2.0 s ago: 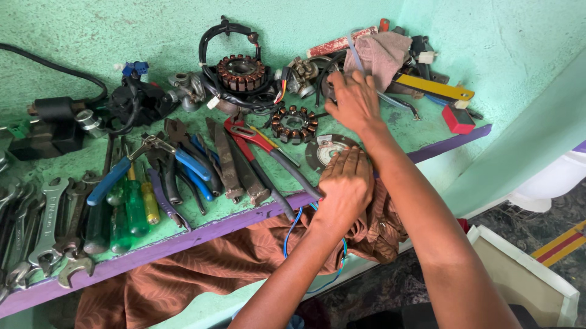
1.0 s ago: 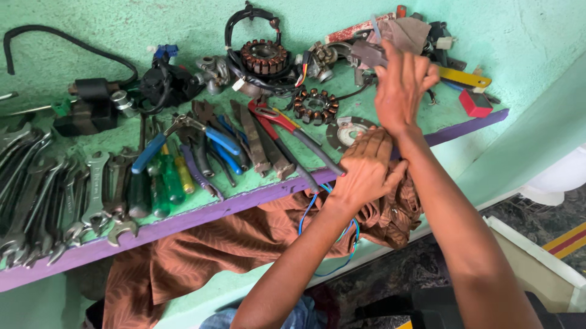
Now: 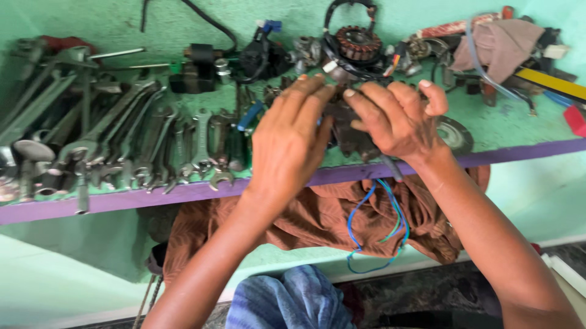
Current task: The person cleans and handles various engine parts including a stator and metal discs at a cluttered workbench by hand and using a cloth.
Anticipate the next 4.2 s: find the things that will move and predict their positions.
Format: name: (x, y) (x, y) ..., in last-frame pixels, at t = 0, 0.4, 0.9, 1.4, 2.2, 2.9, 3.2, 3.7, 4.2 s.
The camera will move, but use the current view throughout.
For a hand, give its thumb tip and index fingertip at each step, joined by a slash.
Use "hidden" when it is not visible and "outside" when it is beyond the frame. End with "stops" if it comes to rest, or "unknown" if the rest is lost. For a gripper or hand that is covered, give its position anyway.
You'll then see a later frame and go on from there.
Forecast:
rusty metal hammer head: (349, 123) (273, 93) (199, 63) (215, 91) (210, 84) (190, 83) stops
left hand: (327, 118)/(329, 85) (265, 107)/(260, 68) (193, 77)/(180, 50) (196, 105)/(192, 79) (185, 90)/(183, 74) (274, 85)/(261, 67) (321, 79)/(304, 61) (414, 107)/(410, 97) (479, 124)/(483, 118)
right hand: (351, 115)/(352, 86) (290, 101)/(275, 72) (226, 60)/(193, 23) (231, 95)/(212, 59) (231, 70)/(226, 64) (309, 62)/(314, 60) (356, 64)/(363, 54) (460, 74)/(469, 67) (517, 103)/(521, 103)

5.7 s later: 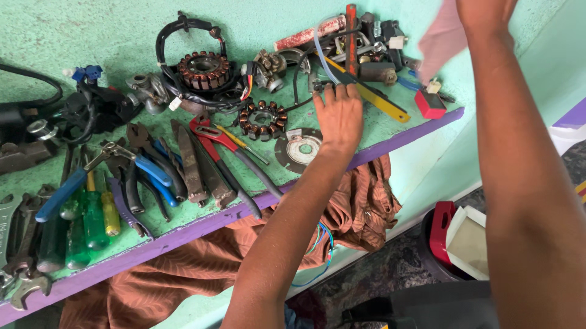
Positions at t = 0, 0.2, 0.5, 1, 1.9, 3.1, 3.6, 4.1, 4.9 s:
yellow hacksaw blade: (364, 90) (364, 90) (364, 90) (361, 86) (373, 97) (373, 84) (367, 91) (320, 88) (318, 92)
rusty orange hacksaw blade: (352, 48) (352, 48) (352, 48) (352, 48) (352, 48) (352, 48) (352, 48) (352, 48) (341, 58)
translucent plastic tube: (322, 58) (322, 58) (322, 58) (322, 58) (322, 58) (322, 58) (322, 58) (333, 81) (307, 46)
left hand: (350, 98)/(348, 92) (350, 99)/(348, 93) (348, 99)/(346, 92) (345, 108)/(348, 95) (346, 99)/(350, 89) (398, 94)/(396, 62) (367, 87)/(376, 52) (333, 74)/(325, 44) (335, 76)/(329, 46)

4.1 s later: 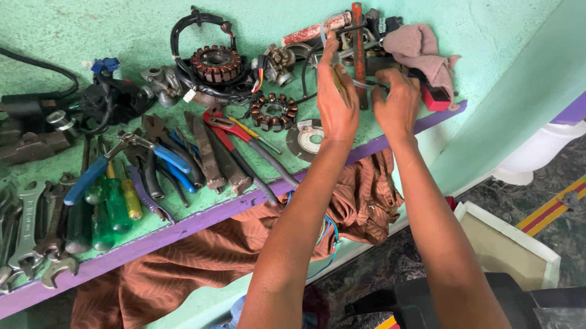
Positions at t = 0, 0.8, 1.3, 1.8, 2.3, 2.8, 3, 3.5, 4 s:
yellow hacksaw blade: (337, 79) (341, 82) (341, 86) (342, 83) (334, 73) (364, 79) (370, 91) (361, 101) (357, 107)
rusty orange hacksaw blade: (360, 55) (353, 53) (356, 45) (366, 60) (416, 61) (432, 65) (404, 99) (382, 100) (359, 121)
translucent plastic tube: (342, 77) (334, 63) stops
left hand: (341, 71)/(334, 41) (343, 73)/(338, 44) (342, 71)/(341, 46) (344, 71)/(342, 49) (339, 70)/(333, 50) (353, 72)/(351, 54) (359, 83)/(355, 70) (353, 93)/(364, 80) (358, 100)/(365, 85)
right hand: (376, 87)/(379, 77) (358, 83)/(370, 82) (370, 73)/(371, 80) (390, 70)/(391, 73) (440, 91)/(439, 92) (451, 99)/(459, 99) (452, 112)/(461, 110) (444, 125)/(446, 105) (429, 130)/(434, 116)

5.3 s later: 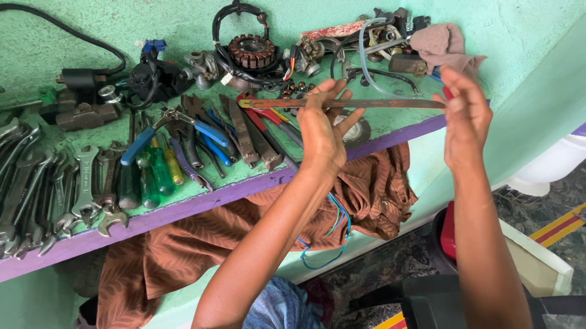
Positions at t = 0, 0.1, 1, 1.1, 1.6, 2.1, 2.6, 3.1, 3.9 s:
yellow hacksaw blade: (339, 104) (336, 104) (260, 65) (245, 72) (202, 81) (155, 31) (125, 38) (104, 49) (139, 54)
rusty orange hacksaw blade: (346, 103) (341, 104) (245, 69) (227, 76) (165, 84) (100, 29) (85, 34) (74, 45) hidden
left hand: (324, 92)/(333, 82) (320, 94)/(328, 82) (250, 139)/(273, 136) (243, 172)/(256, 155) (133, 112)/(85, 60) (56, 51)/(51, 40) (52, 56)/(41, 41) (41, 65)/(32, 56) (87, 64)/(58, 46)
right hand: (451, 99)/(449, 73) (415, 114)/(430, 89) (305, 89)/(318, 89) (286, 86)/(304, 87) (212, 81)/(236, 76) (157, 36)/(161, 20) (130, 37)/(130, 16) (114, 48)/(113, 30) (150, 43)/(146, 26)

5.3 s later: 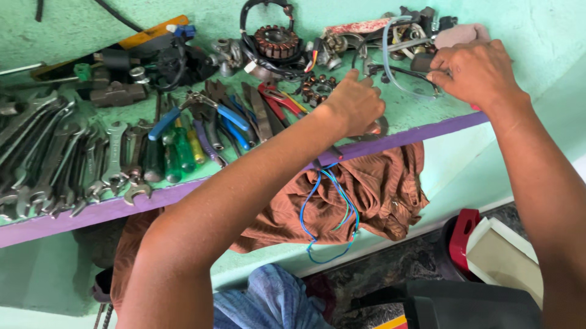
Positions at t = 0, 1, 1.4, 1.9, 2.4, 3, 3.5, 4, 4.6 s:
small red box: hidden (479, 95) (480, 93) (456, 86) hidden hidden hidden hidden (445, 80)
black module with cream connector: (423, 63) (423, 63) (423, 63) (423, 63) (423, 62) (421, 64) (446, 42) (419, 66) (403, 65)
left hand: (373, 134)/(365, 114) (432, 125)/(429, 124) (425, 117)/(419, 119) (423, 113)/(421, 112) (422, 113)/(420, 112) (418, 110)/(417, 106) (421, 105)/(424, 85) (403, 83)/(407, 49) (405, 77)/(388, 67)
right hand: (432, 80)/(442, 70) (472, 106)/(483, 94) (470, 103)/(483, 96) (440, 94)/(454, 90) (433, 64)/(441, 58) (426, 71)/(432, 56) (444, 53)/(461, 45) (419, 76)/(426, 68) (413, 74)/(436, 50)

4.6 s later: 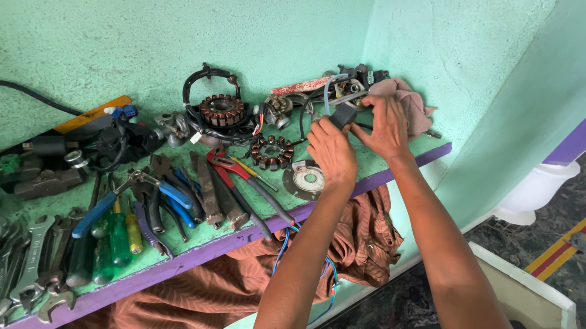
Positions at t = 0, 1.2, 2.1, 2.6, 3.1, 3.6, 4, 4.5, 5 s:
pink cloth: (406, 102) (386, 99) stops
black module with cream connector: (343, 115) (344, 116) (348, 116) (350, 116) (358, 109) (355, 130) (302, 138) (220, 163) (138, 234)
small blue-handled cutters: hidden hidden (416, 121) (422, 136) (442, 142) (393, 153) (344, 160) (275, 169) (192, 179)
left hand: (345, 127)/(328, 120) (348, 126)/(329, 121) (352, 126)/(332, 120) (352, 126)/(334, 118) (361, 121)/(338, 105) (356, 149)/(339, 139) (310, 161)/(300, 148) (224, 194)/(220, 166) (149, 262)/(135, 244)
right hand: (353, 123)/(367, 101) (398, 107)/(404, 95) (417, 129)/(420, 119) (433, 158)/(430, 146) (461, 141)/(459, 138) (399, 130)/(420, 109) (344, 144)/(347, 140) (259, 203)/(249, 169) (190, 216)/(173, 170)

